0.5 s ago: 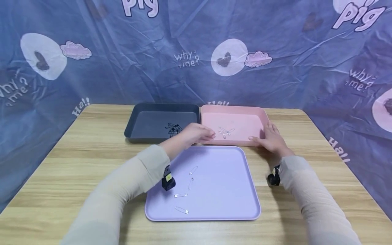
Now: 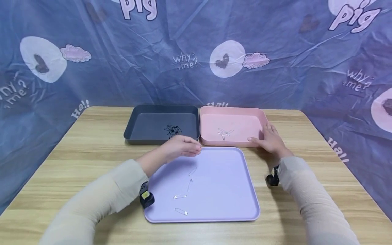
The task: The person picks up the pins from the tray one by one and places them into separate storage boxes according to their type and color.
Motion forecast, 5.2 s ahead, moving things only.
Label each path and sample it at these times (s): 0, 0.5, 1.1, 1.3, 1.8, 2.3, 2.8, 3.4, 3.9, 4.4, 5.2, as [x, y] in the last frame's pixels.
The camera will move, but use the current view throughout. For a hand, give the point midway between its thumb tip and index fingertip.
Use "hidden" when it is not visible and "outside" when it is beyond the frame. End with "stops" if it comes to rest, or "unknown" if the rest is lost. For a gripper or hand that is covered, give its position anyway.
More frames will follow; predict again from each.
silver safety pin: [180, 197] [180, 197] [180, 197] [180, 197] [180, 197] [180, 201] [180, 199] [178, 183] [185, 162] [199, 142] [216, 128]
left hand: [204, 149] [191, 168] [182, 187] [181, 190] [181, 201] [181, 201] [180, 200] [183, 184] [190, 159] [203, 142] [219, 128]

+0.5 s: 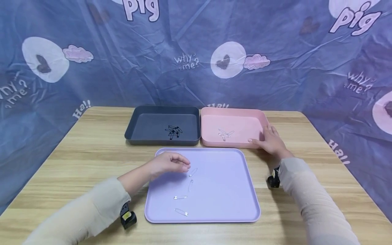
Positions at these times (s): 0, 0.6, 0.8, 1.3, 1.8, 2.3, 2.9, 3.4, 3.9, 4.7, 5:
silver safety pin: [180, 198] [180, 198] [180, 198] [181, 198] [181, 201] [181, 200] [179, 183] [186, 162] [200, 142] [217, 128] [220, 127]
left hand: [192, 168] [182, 188] [182, 191] [181, 201] [181, 202] [181, 200] [184, 184] [191, 159] [204, 142] [220, 129] [223, 127]

